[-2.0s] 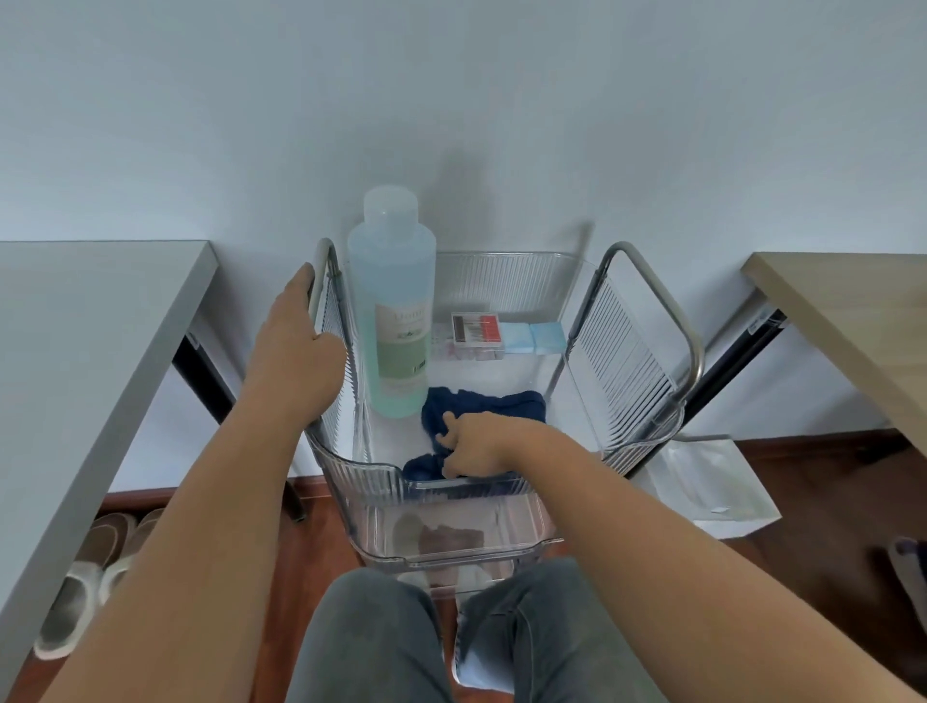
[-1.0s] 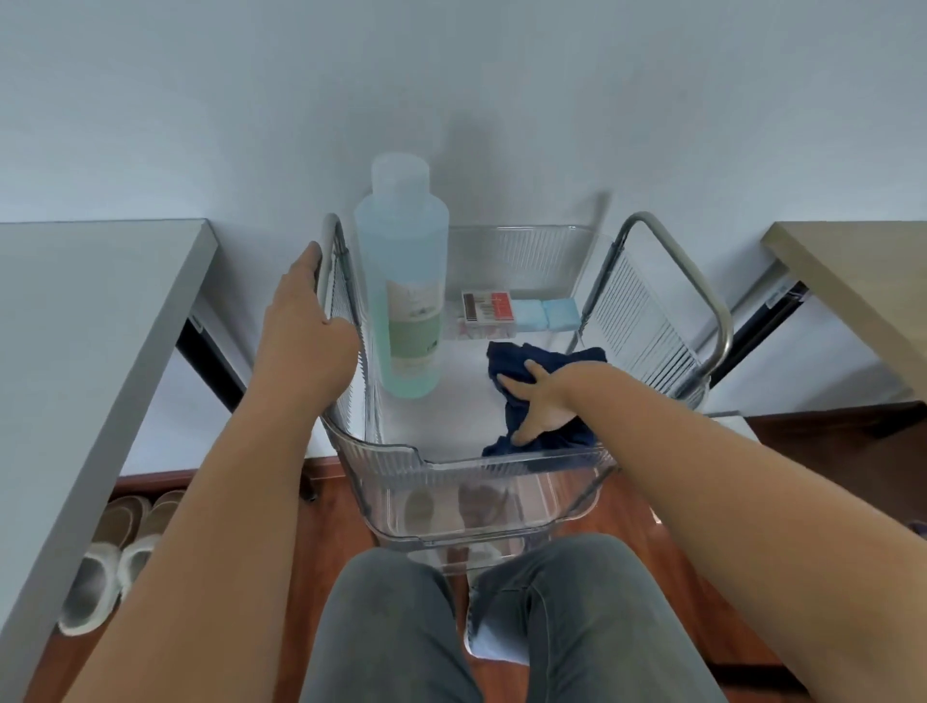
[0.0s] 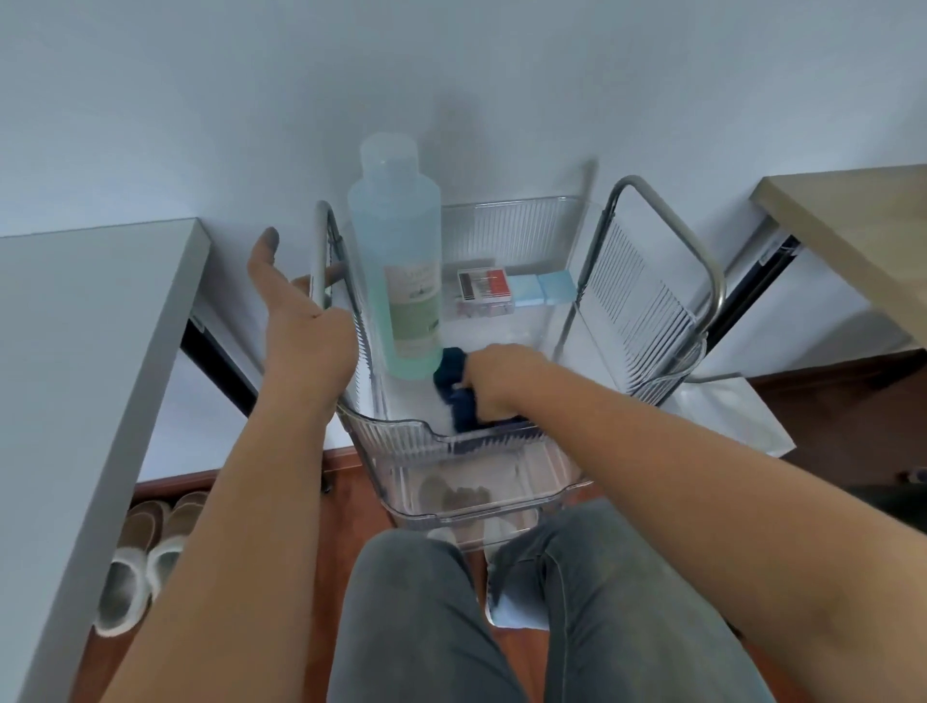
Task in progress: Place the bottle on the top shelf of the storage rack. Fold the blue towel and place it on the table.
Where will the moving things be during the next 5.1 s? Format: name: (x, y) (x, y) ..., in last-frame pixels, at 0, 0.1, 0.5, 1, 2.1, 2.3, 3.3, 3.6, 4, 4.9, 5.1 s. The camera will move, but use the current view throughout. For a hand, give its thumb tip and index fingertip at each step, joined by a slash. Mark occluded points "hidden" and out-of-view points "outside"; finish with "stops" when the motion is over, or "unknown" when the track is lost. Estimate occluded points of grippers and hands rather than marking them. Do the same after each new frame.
blue towel: (461, 391) (513, 379) (461, 376) (552, 369) (448, 407) (408, 429) (485, 399) (427, 414) (505, 379) (503, 366) (464, 380)
left hand: (334, 319)/(277, 226) (332, 333)/(276, 229) (336, 369)/(312, 263) (342, 365)/(321, 262) (340, 357)/(317, 257) (340, 363)/(315, 265) (345, 369)/(317, 269) (345, 356)/(316, 269) (482, 373)/(475, 322) (476, 255)/(483, 262) (414, 301)/(386, 284)
right hand: (468, 401)/(481, 393) (524, 380)/(531, 373) (467, 401)/(479, 409) (560, 362)/(564, 357) (442, 425)/(466, 436) (417, 425)/(415, 428) (499, 400)/(501, 404) (428, 395)/(446, 402) (487, 330)/(485, 341) (493, 323)/(507, 315) (516, 320)/(528, 312)

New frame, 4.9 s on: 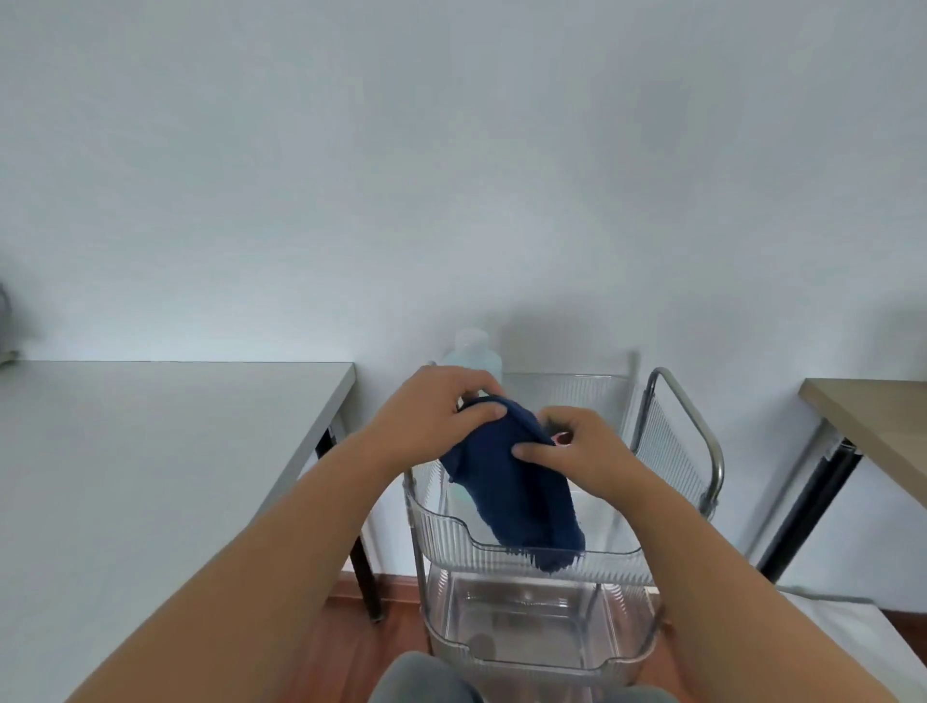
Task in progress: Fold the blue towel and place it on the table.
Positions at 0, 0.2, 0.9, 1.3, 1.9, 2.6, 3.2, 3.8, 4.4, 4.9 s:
blue towel: (514, 481) (487, 487) (352, 374) (118, 466) outside (129, 559) (175, 543) (187, 504) (93, 549) (135, 553)
left hand: (501, 404)/(505, 409) (460, 425)/(446, 413) (196, 255)/(135, 251) outside outside outside (214, 467)/(218, 447) (225, 403)/(224, 395) (2, 554)/(24, 535) (118, 527)/(153, 492)
right hand: (515, 452)/(525, 448) (535, 455)/(544, 450) (464, 241)/(492, 236) (232, 235)/(233, 244) (198, 400)/(214, 406) (226, 447)/(237, 450) (266, 509)/(275, 532) (282, 430)/(295, 426) (27, 654)/(34, 644) (100, 599)/(124, 526)

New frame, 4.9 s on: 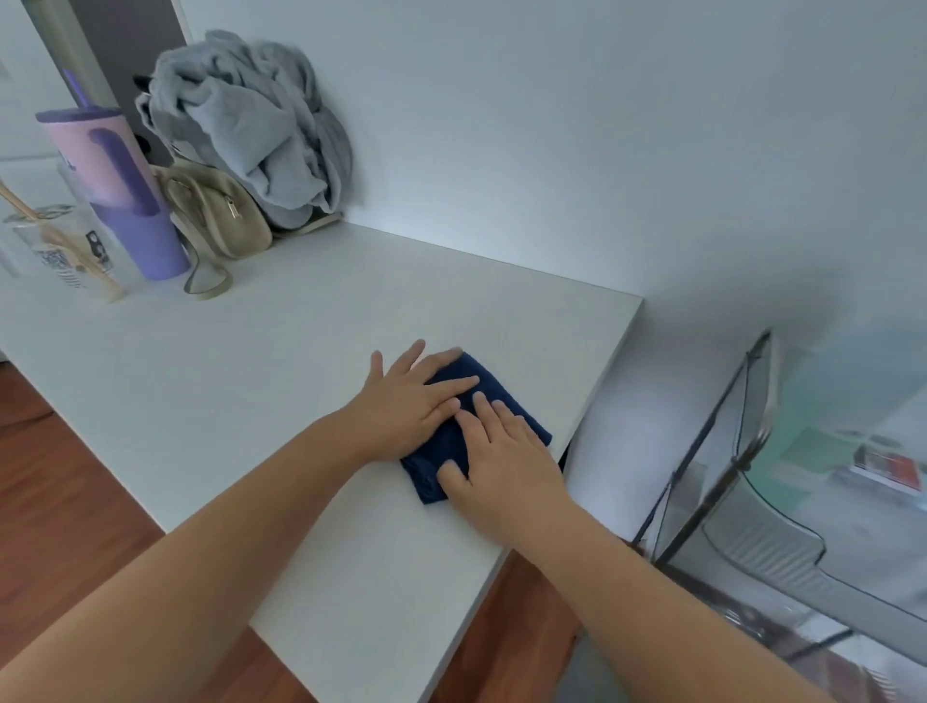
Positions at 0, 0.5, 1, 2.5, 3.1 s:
blue towel: (466, 423) (513, 404) (516, 401) (492, 403) (492, 403)
translucent plastic bottle of green liquid: (837, 420) (837, 420) (837, 420) (884, 368) (885, 360)
left hand: (455, 395)/(474, 371) (515, 402)/(502, 357) (512, 401)/(502, 356) (775, 368)/(775, 328) (772, 368)/(772, 328)
right hand: (447, 454)/(458, 396) (550, 408)/(514, 364) (522, 417)/(538, 372) (845, 303)/(836, 270) (843, 299)/(836, 269)

